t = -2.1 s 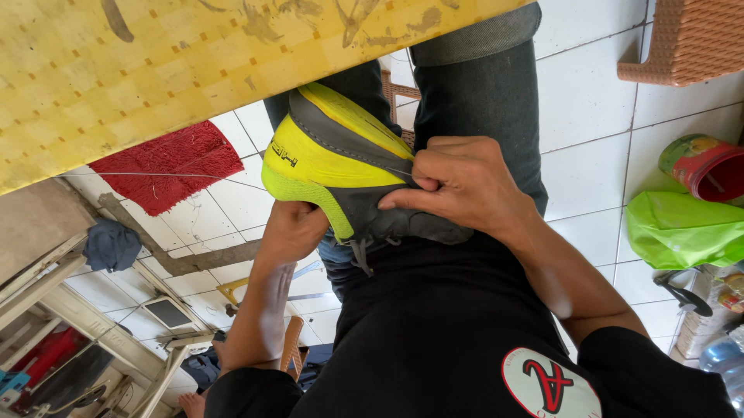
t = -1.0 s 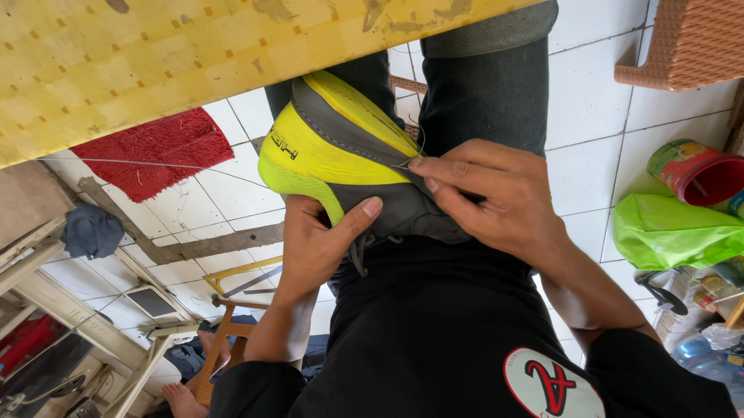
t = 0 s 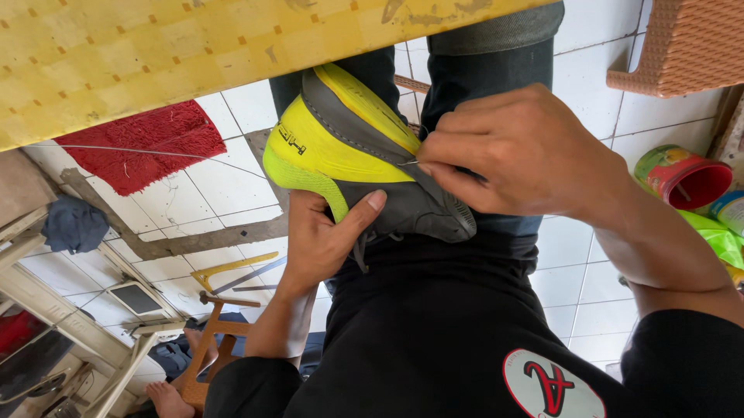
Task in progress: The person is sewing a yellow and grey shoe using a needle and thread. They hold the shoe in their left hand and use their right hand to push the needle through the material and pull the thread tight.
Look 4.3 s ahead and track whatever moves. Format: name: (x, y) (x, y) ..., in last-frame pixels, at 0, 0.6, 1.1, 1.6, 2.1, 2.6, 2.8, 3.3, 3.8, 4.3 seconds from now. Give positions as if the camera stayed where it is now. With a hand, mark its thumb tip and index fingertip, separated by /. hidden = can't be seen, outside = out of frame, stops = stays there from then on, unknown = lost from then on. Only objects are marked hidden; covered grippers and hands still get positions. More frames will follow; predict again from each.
yellow and grey shoe: (360, 160) (360, 156) (360, 154) (357, 151) (355, 146) (358, 146) (359, 143) (358, 147) (356, 152) (362, 149)
sewing awl needle with wooden handle: (413, 163) (414, 155) (435, 158) (464, 151) (466, 132) (464, 141) (445, 161) (459, 164) (482, 162) (451, 174)
left hand: (382, 193)/(381, 172) (394, 171)/(373, 150) (392, 172)/(375, 155) (398, 167)/(378, 155) (396, 167)/(371, 153) (399, 164)/(378, 153) (399, 161)/(383, 155) (399, 164)/(381, 149) (397, 172)/(371, 167) (402, 170)/(379, 162)
right hand: (424, 155)/(446, 163) (430, 148)/(426, 154) (446, 161)/(446, 152) (416, 173)/(416, 128) (446, 138)/(439, 125) (405, 168)/(394, 103) (418, 156)/(402, 99) (417, 156)/(408, 108) (417, 182)/(415, 134) (432, 165)/(413, 132)

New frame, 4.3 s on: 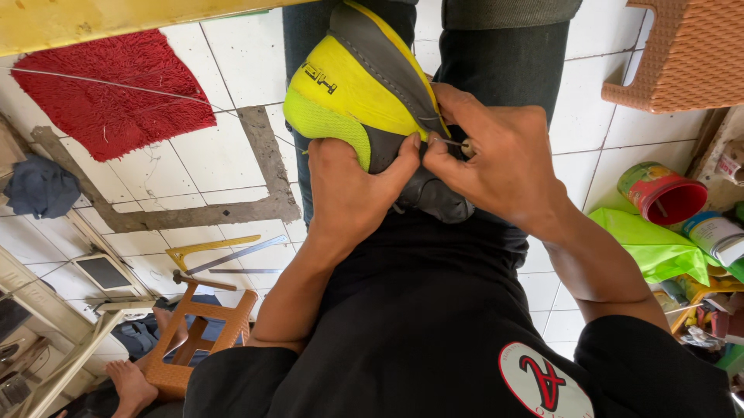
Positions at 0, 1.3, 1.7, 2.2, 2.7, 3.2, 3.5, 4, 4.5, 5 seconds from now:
yellow and grey shoe: (374, 110) (368, 104) (369, 104) (370, 103) (375, 105) (374, 105) (377, 106) (392, 105) (356, 113) (369, 114)
sewing awl needle with wooden handle: (463, 145) (430, 113) (429, 112) (429, 108) (480, 107) (469, 115) (427, 112) (467, 98) (403, 113) (414, 112)
grey sewing thread: (430, 117) (430, 117) (430, 117) (430, 117) (430, 117) (430, 117) (430, 117) (226, 95) (196, 89) (182, 89)
left hand: (414, 135)/(390, 126) (408, 118)/(388, 130) (410, 117)/(386, 141) (415, 115)/(352, 160) (417, 120)/(353, 159) (418, 125)/(392, 135) (423, 123)/(393, 136) (301, 128)/(309, 126) (279, 143)/(291, 122) (365, 133)/(377, 123)
right hand: (443, 135)/(430, 96) (446, 127)/(430, 116) (447, 115)/(429, 108) (450, 114)/(431, 109) (448, 106)/(437, 107) (450, 113)/(446, 115) (442, 113)/(463, 118) (455, 103)/(467, 99) (415, 110)/(445, 125) (429, 105)/(458, 123)

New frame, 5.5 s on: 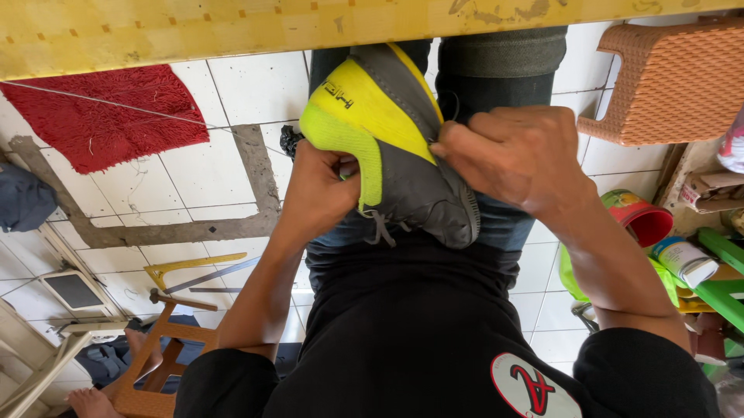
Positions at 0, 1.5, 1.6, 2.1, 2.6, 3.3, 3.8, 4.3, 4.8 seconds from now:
yellow and grey shoe: (389, 144) (374, 149) (374, 150) (372, 148) (375, 152) (383, 145) (383, 146) (385, 147) (377, 149)
sewing awl needle with wooden handle: (432, 144) (467, 152) (435, 142) hidden hidden hidden hidden hidden hidden
grey sewing thread: (238, 132) (424, 139) (425, 140) (431, 141) (466, 129) (429, 152) stops
left hand: (379, 163)/(379, 170) (380, 165)/(382, 141) (383, 166)/(382, 136) (382, 167)/(386, 141) (373, 169)/(382, 160) (238, 158)/(258, 192) (285, 149)/(301, 165) (335, 153)/(348, 153) (363, 164)/(377, 152)
right hand: (446, 132)/(467, 147) (434, 134)/(430, 129) (438, 134)/(433, 134) (441, 141)/(437, 136) (535, 112)/(537, 105) (415, 163)/(470, 182) (443, 150)/(435, 146) (461, 150)/(440, 155) (465, 147)/(444, 145)

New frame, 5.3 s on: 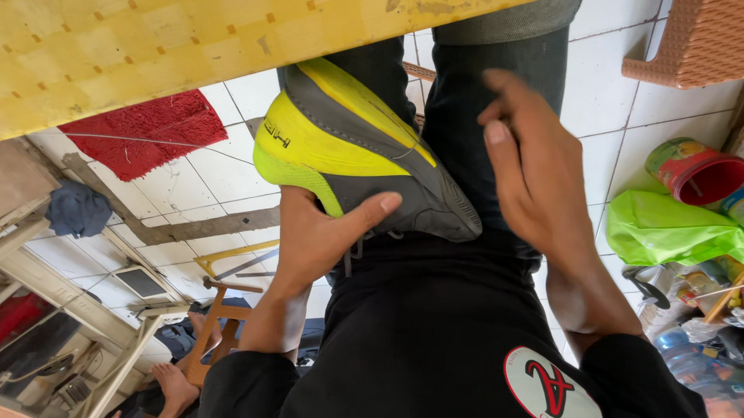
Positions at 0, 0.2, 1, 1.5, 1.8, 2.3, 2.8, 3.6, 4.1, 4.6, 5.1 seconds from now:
yellow and grey shoe: (358, 156) (348, 154) (340, 155) (339, 153) (340, 150) (344, 155) (345, 156) (353, 156) stops
sewing awl needle with wooden handle: hidden (467, 202) (399, 170) (397, 168) (393, 162) (396, 163) (395, 164) (399, 161) (397, 157) (405, 157) (423, 145)
grey sewing thread: (409, 150) (409, 150) (409, 150) (409, 150) (409, 150) (409, 150) (336, 154) (221, 160) (213, 163) (221, 154) (220, 154)
left hand: (391, 196)/(363, 154) (379, 192)/(363, 164) (385, 173)/(363, 153) (385, 173)/(363, 156) (385, 171)/(364, 164) (383, 167)/(367, 165) (392, 171)/(361, 151) (321, 203)/(322, 195) (352, 168)/(355, 162) (371, 172)/(359, 145) (375, 177)/(364, 145)
right hand: (490, 128)/(488, 88) (432, 187)/(414, 172) (423, 171)/(403, 167) (420, 167)/(403, 165) (414, 168)/(403, 163) (419, 160)/(404, 161) (412, 158)/(432, 165) (415, 156)/(429, 162) (430, 150)/(450, 171) (426, 152)/(442, 158) (429, 132)/(430, 152)

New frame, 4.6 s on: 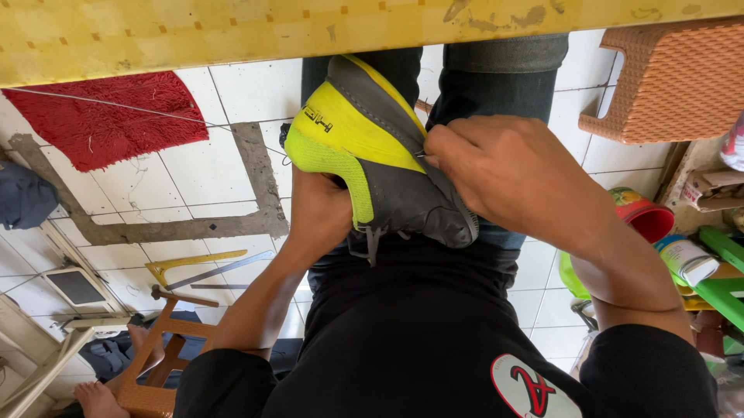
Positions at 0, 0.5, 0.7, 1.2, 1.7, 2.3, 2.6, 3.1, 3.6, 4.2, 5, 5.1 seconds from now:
yellow and grey shoe: (375, 153) (376, 152) (381, 153) (375, 156) (373, 158) (375, 160) (373, 159) (367, 168) (373, 170) (377, 168) (357, 169) (357, 168)
sewing awl needle with wooden handle: (423, 156) (436, 150) (440, 148) (485, 193) (481, 193) (488, 187) (469, 168) (489, 185) hidden hidden hidden hidden
grey sewing thread: (244, 136) (244, 135) (429, 152) (428, 156) (436, 163) (432, 164) (430, 156) (459, 169) (422, 177) (420, 183) (393, 184) (390, 182)
left hand: (387, 168)/(379, 142) (391, 172)/(384, 142) (385, 169)/(382, 141) (386, 175)/(382, 145) (377, 177)/(373, 147) (375, 174)/(375, 148) (361, 184)/(370, 157) (342, 185)/(344, 163) (300, 171)/(294, 169) (304, 181)/(313, 154) (315, 176)/(325, 167) (313, 182)/(321, 175)
right hand: (442, 153)/(456, 159) (445, 136)/(445, 154) (490, 127)/(463, 144) (479, 162)/(472, 168) (487, 177)/(477, 185) (483, 189)/(468, 155) (444, 149)/(437, 136) (487, 177)/(479, 201) (419, 203)/(464, 182) (429, 187)/(470, 207) (430, 184)/(458, 207) (433, 184)/(462, 206)

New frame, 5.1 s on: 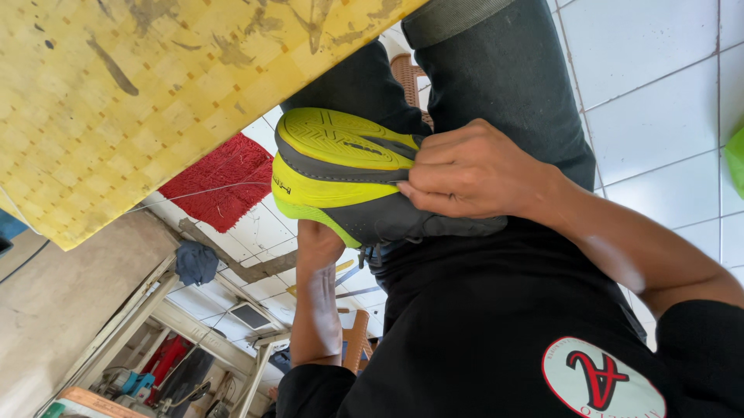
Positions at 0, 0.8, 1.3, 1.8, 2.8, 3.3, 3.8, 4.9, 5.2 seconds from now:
sewing awl needle with wooden handle: hidden (433, 177) (413, 175) (397, 173) (400, 167) hidden hidden hidden (402, 162)
grey sewing thread: (391, 183) (393, 163) (393, 163) (393, 163) (393, 163) (313, 176) (244, 187) (236, 201) (390, 164)
left hand: (342, 200)/(349, 190) (387, 207)/(360, 178) (388, 207)/(357, 177) (386, 205)/(361, 180) (384, 184)/(360, 177) (390, 181)/(367, 174) (320, 215)/(326, 226) (358, 205)/(368, 187) (366, 200)/(370, 180)
right hand: (399, 183)/(447, 191) (418, 174)/(403, 168) (413, 173)/(401, 167) (415, 174)/(406, 166) (405, 161)/(409, 165) (407, 166)/(415, 162) (392, 171)/(412, 161) (421, 152)/(413, 160) (399, 165)/(441, 148)

